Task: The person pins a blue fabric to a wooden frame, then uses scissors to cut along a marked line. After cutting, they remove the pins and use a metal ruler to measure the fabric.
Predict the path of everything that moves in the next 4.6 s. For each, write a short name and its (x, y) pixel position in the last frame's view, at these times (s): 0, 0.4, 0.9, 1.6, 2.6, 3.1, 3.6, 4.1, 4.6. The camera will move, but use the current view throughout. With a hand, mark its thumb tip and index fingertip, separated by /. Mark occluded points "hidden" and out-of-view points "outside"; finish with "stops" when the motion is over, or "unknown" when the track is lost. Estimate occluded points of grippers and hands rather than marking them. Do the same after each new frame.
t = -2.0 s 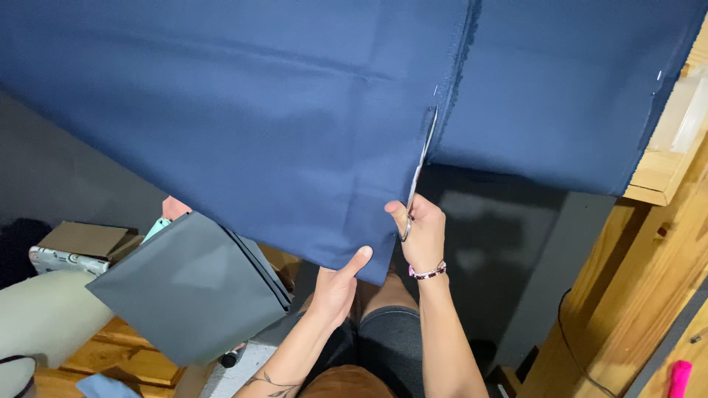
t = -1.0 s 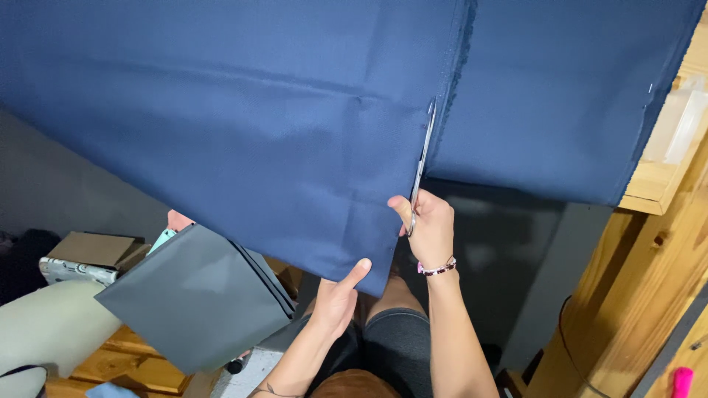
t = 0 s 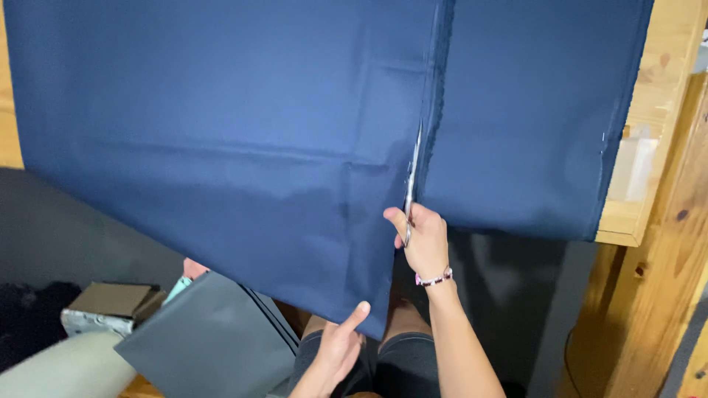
metal scissors: (412, 182) (414, 160) (415, 155) (419, 137) (424, 102) (428, 86) (427, 78) (429, 56) (431, 37)
large blue fabric: (332, 133) (331, 110) (347, 96) stops
left hand: (365, 303)/(360, 282) (352, 318)/(352, 338) outside outside outside stops
right hand: (385, 207)/(404, 233) (392, 193)/(397, 215) (385, 181)/(408, 212) (392, 168)/(408, 190) (398, 134)/(409, 155) (400, 120)/(413, 141) (399, 110)/(413, 131) (402, 82)/(415, 112) (404, 70)/(416, 94)

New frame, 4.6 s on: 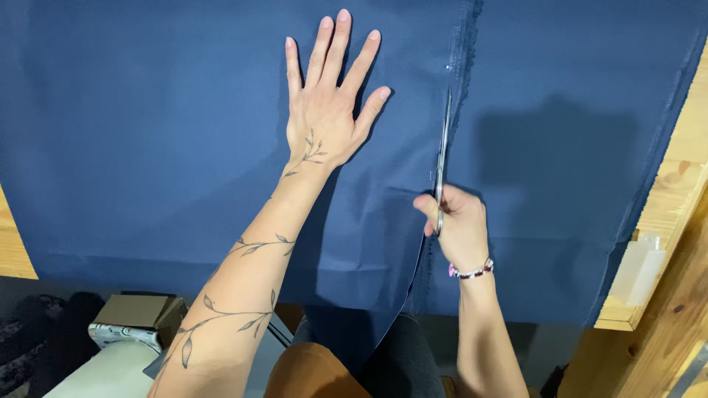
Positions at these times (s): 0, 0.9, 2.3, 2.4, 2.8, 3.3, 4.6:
metal scissors: (441, 163) (445, 133) (454, 88) (451, 91) (455, 57) (456, 53) outside
left hand: (389, 87)/(376, 33) (381, 83)/(366, 27) outside stops
right hand: (414, 197)/(426, 219) (414, 165)/(445, 194) (420, 120)/(457, 151) (416, 125)/(455, 152) (425, 93)/(453, 127) (421, 87)/(458, 116) (427, 28)/(471, 68)

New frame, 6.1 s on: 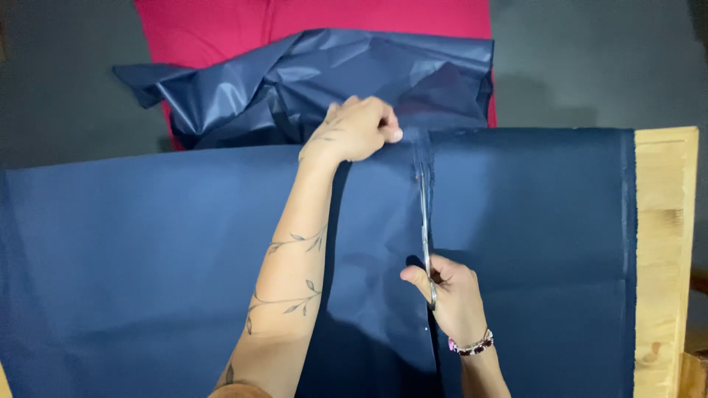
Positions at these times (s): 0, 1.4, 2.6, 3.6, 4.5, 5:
metal scissors: (426, 234) (432, 219) (428, 200) (464, 186) (525, 280) (535, 280)
large blue fabric: (348, 276) (351, 274) (352, 273) (350, 276) (328, 259) (328, 259)
narrow blue fabric strip: hidden hidden hidden hidden (441, 299) outside
left hand: (396, 133)/(393, 141) (406, 124)/(401, 139) (406, 120)/(393, 136) (409, 126)/(410, 133) (525, 186)/(496, 180) (578, 394)/(563, 362)
right hand: (403, 269)/(441, 288) (412, 253)/(434, 278) (404, 232)/(434, 261) (425, 217)/(432, 238) (526, 335)/(565, 313) outside

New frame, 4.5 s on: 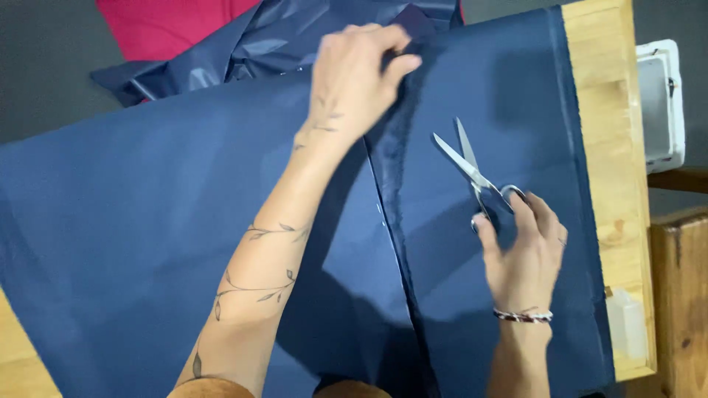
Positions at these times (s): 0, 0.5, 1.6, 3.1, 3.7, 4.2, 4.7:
narrow blue fabric strip: (394, 205) (515, 292) outside outside outside outside outside
left hand: (427, 58)/(402, 60) (433, 187)/(430, 174) outside outside unknown
right hand: (474, 220)/(508, 193) (563, 374)/(571, 397) outside outside outside outside outside

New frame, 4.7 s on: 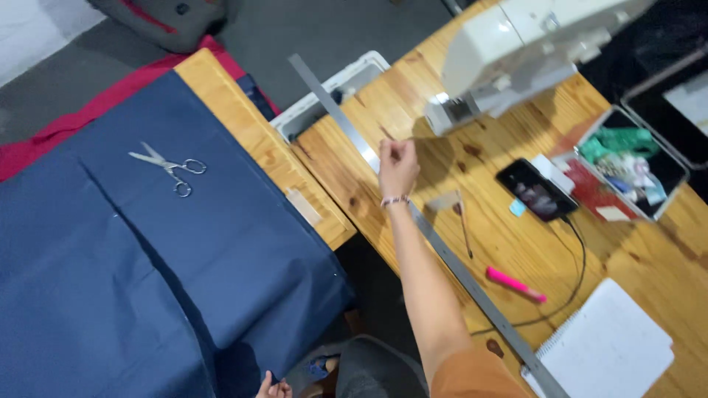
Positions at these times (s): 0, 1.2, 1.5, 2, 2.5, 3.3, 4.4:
metal scissors: (169, 167) (169, 167) (169, 167) (169, 167) (168, 180) (351, 191) (367, 208)
large blue fabric: (144, 265) (134, 302) (157, 303) (131, 279) (123, 279) (102, 299) (103, 308)
small translucent plastic pin box: (303, 207) (303, 207) (303, 207) (303, 207) (303, 207) (303, 207) (376, 169)
left hand: (267, 367)/(281, 373) (289, 384)/(291, 388) (294, 383)/(298, 387) outside outside outside outside
right hand: (385, 143)/(389, 149) (341, 249)/(337, 249) (231, 326)/(220, 333) (215, 259)/(211, 251) (183, 206)/(179, 191) (349, 208)/(358, 205) (376, 190)/(381, 168)

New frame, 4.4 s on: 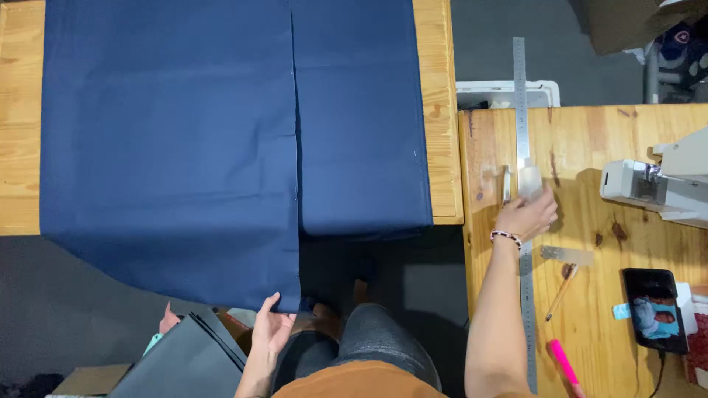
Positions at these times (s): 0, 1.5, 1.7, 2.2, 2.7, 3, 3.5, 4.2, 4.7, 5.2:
large blue fabric: (232, 133) (258, 116) stops
long metal ruler: (525, 249) (525, 249) (525, 249) (525, 249) (525, 249) (525, 249) (531, 272) (543, 287) (543, 240) (190, 101)
small translucent plastic pin box: (530, 182) (547, 190) (547, 190) (547, 190) (547, 190) (547, 190) (547, 190) (547, 190) (547, 190) hidden
left hand: (278, 294)/(276, 283) (315, 286)/(308, 286) (276, 268)/(277, 266) (264, 194)/(248, 154) (291, 182)/(287, 143) (292, 184)/(288, 143) (292, 166)/(285, 143) (442, 244)/(449, 241) (454, 221)/(464, 220) (94, 134)/(175, 107)
right hand: (521, 199)/(545, 184) (325, 210)/(329, 195) (288, 188)/(313, 179) (299, 187)/(318, 178) (342, 183)/(348, 182) (491, 257)/(500, 257) (518, 281)/(530, 269) (523, 283)/(534, 272) (525, 275)/(556, 278) (276, 138)/(265, 135)

